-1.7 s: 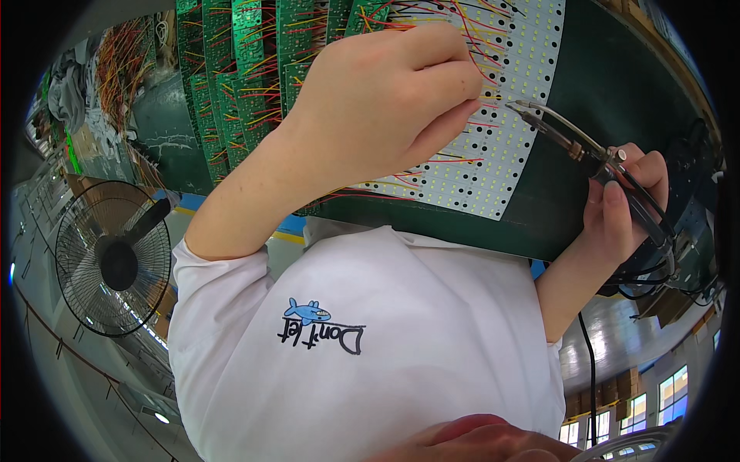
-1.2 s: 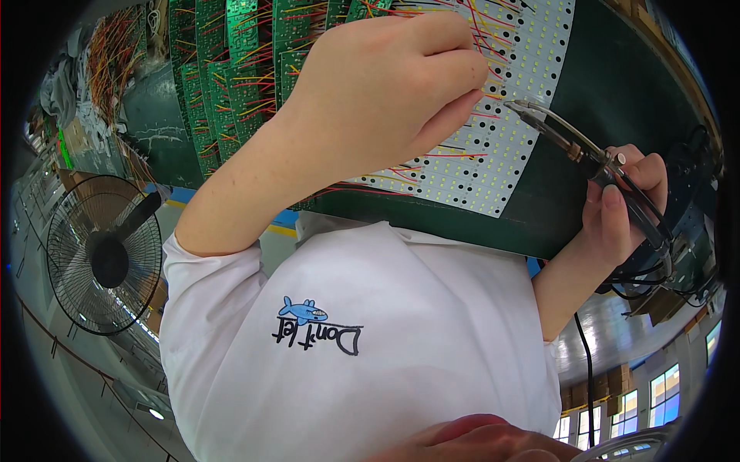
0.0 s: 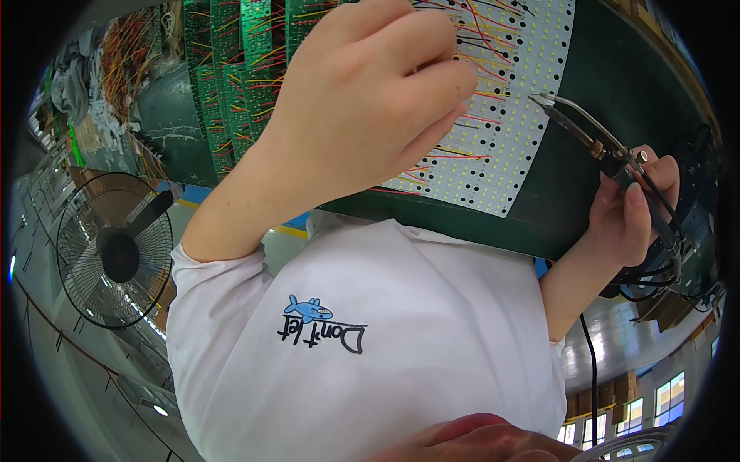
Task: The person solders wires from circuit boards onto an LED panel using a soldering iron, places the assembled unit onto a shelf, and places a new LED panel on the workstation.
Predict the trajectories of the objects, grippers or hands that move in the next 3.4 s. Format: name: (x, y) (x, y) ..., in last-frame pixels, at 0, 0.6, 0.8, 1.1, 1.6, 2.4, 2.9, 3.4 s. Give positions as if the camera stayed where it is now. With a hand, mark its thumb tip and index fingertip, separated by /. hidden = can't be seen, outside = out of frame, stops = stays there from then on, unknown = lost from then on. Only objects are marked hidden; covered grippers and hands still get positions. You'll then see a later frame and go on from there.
soldering iron with solder feed tube: (619, 167) (616, 165) (616, 165) (617, 165) (611, 169) (604, 171) (598, 169) (605, 171)
left hand: (458, 92)/(460, 81) (429, 112)/(452, 103) (433, 113)/(457, 107) (447, 119)/(454, 111) (460, 103)/(459, 99) stops
right hand: (634, 190)/(641, 184) (633, 193)/(637, 181) (632, 194)/(637, 182) (633, 191)/(641, 181) (626, 186)/(634, 186) (616, 189)/(629, 189) (605, 186)/(624, 185) (613, 189)/(629, 186)

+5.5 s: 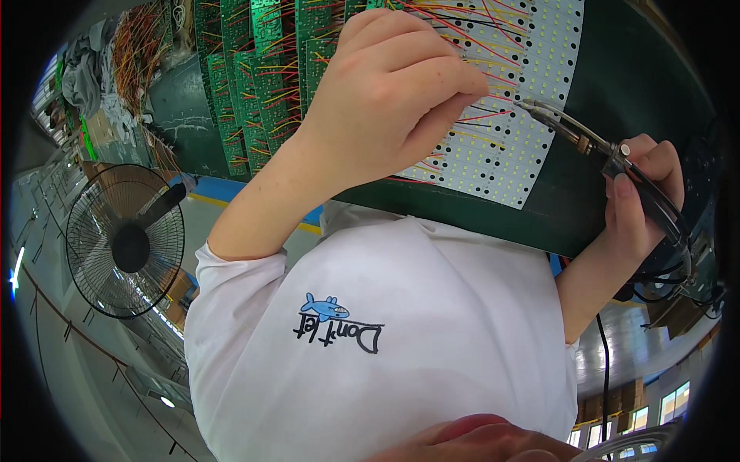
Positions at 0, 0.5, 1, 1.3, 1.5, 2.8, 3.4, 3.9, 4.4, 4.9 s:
soldering iron with solder feed tube: (608, 162) (617, 163) (625, 153) (624, 155) (623, 158) (606, 169) (606, 168) (622, 169) stops
green circuit board with wires: (356, 6) (356, 6) (356, 6) (370, 32) (371, 33) (375, 39) (377, 38) (369, 63) stops
left hand: (460, 91)/(483, 89) (460, 92)/(479, 91) (429, 128)/(438, 106) (428, 124)/(444, 121) (428, 116)/(452, 113) (434, 92)/(461, 87) (436, 93)/(461, 86) (449, 122)/(459, 105) (471, 156)/(472, 139) (455, 135)/(471, 120)
right hand: (617, 179)/(635, 181) (626, 179)/(641, 179) (643, 172)/(650, 167) (640, 175)/(648, 167) (641, 178)/(648, 169) (616, 189)/(634, 185) (613, 185)/(635, 186) (639, 191)/(648, 183) (636, 185)/(647, 184) (634, 192)/(646, 189)

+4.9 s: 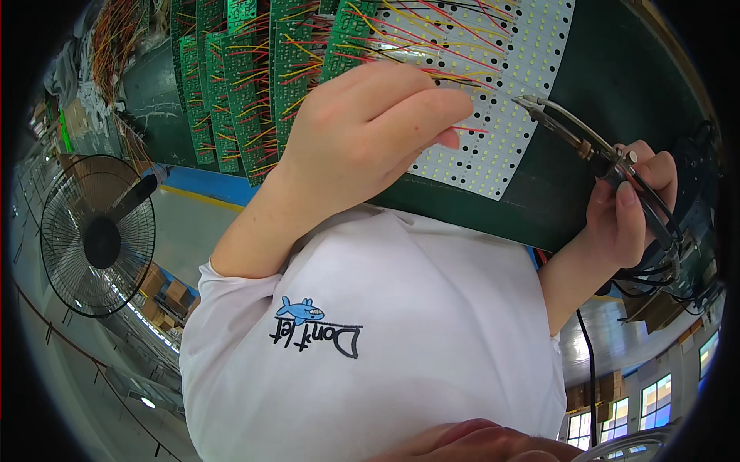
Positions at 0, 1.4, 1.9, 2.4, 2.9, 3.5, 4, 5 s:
soldering iron with solder feed tube: (608, 167) (602, 175) (596, 173) (612, 167) (594, 142) (633, 131) (631, 127) (655, 131)
green circuit board with wires: (348, 44) (348, 44) (348, 44) (348, 44) (347, 48) outside (266, 2) (268, 133)
green circuit board with wires: (131, 121) (131, 121) (131, 121) (131, 121) (131, 121) (131, 121) (131, 121) (130, 97)
left hand: (439, 123)/(458, 107) (449, 109)/(475, 103) (452, 109)/(479, 104) (441, 106)/(464, 101) (335, 96)/(314, 52) (361, 35)/(330, 25) (353, 38)/(339, 41) (140, 96)/(128, 109)
right hand: (625, 189)/(636, 187) (612, 199)/(630, 189) (607, 193)/(626, 193) (630, 193)/(638, 183) (636, 198)/(623, 155) (655, 159)/(654, 142) (647, 136)/(645, 129) (669, 163)/(672, 151)

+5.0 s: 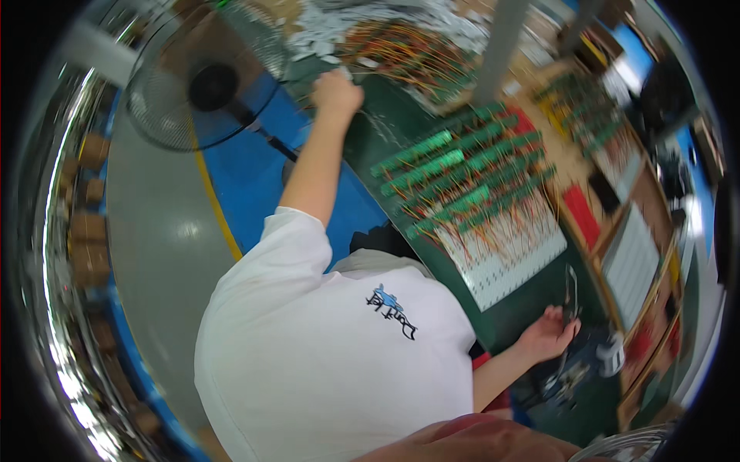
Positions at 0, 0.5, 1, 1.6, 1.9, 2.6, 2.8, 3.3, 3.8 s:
soldering iron with solder feed tube: (569, 312) (565, 316) (567, 324) (567, 324) (567, 325) (566, 323) (566, 323) (535, 320) (527, 317)
green circuit board with wires: (350, 79) (361, 52) (460, 252) (461, 238) (459, 238) (489, 211) stops
left hand: (356, 89)/(338, 79) (358, 56)/(372, 40) (454, 244)/(454, 247) (480, 227)/(488, 227) (488, 229)/(493, 227) (490, 263)/(500, 267) (486, 255)/(497, 259) (478, 252)/(494, 258) (477, 252)/(495, 256)
right hand: (572, 327)/(575, 321) (571, 330)/(572, 323) (571, 336)/(571, 332) (571, 336)/(571, 332) (570, 337)/(571, 334) (570, 337)/(572, 332) (570, 337)/(572, 333) (539, 324)/(542, 329) (530, 319)/(534, 327)

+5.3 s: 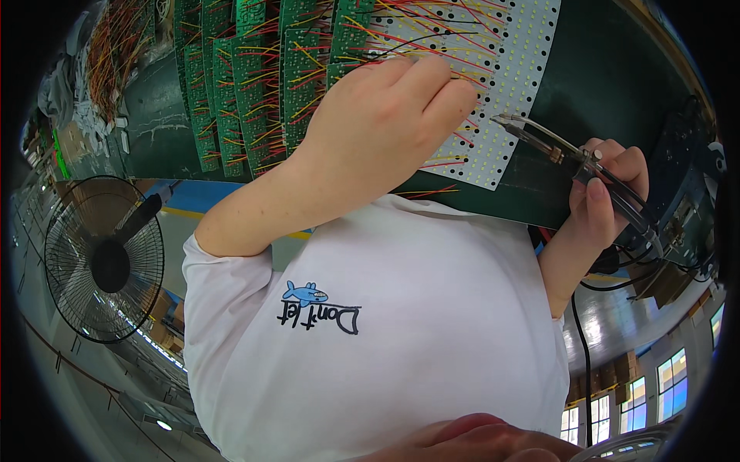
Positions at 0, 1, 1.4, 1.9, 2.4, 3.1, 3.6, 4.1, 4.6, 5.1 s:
soldering iron with solder feed tube: (582, 170) (575, 173) (569, 170) (573, 171) (592, 168) (595, 167) (595, 163) (596, 161) (598, 162) (582, 172)
green circuit board with wires: (345, 55) (345, 55) (345, 55) (345, 55) (343, 136) (343, 137) (346, 130) (348, 91) (345, 68) (345, 68)
left hand: (424, 111)/(449, 101) (436, 109)/(444, 100) (438, 107)/(445, 97) (437, 110)/(444, 97) (354, 141)/(356, 114) (357, 115)/(357, 102) (352, 127)/(363, 124) (365, 148)/(387, 145) (421, 154)/(439, 150) (430, 129)/(430, 123)
right hand: (592, 179)/(606, 180) (587, 182)/(602, 183) (577, 179)/(596, 182) (586, 179)/(602, 181) (609, 178)/(612, 178) (610, 177)/(614, 173) (610, 176)/(614, 170) (613, 173)/(616, 167) (616, 172)/(618, 167) (595, 180)/(601, 183)

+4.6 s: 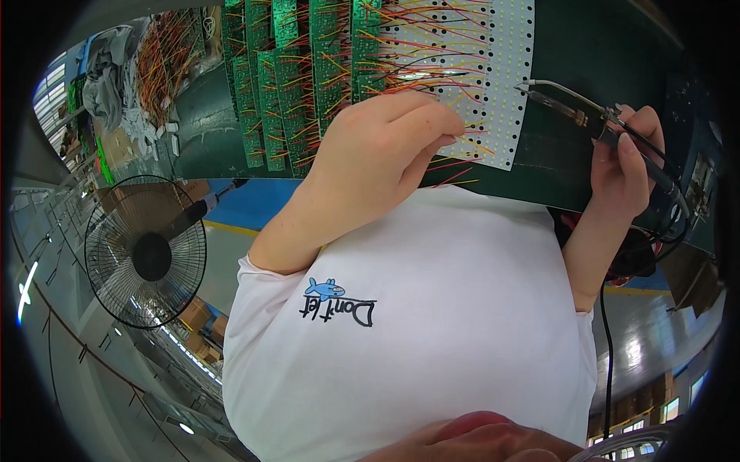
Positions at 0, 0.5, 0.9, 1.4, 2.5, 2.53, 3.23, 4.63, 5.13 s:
soldering iron with solder feed tube: (605, 132) (590, 142) (587, 144) (575, 141) (577, 147) (577, 147) (576, 149) (583, 145) (576, 141)
left hand: (437, 138)/(450, 131) (444, 118)/(444, 113) (446, 116)/(445, 113) stops
right hand: (623, 137)/(626, 134) (601, 145)/(611, 151) (599, 147)/(611, 150) (583, 146)/(601, 148) (585, 151)/(606, 155) (585, 151)/(605, 156) (581, 155)/(607, 157) (591, 147)/(610, 153) (583, 150)/(605, 152)

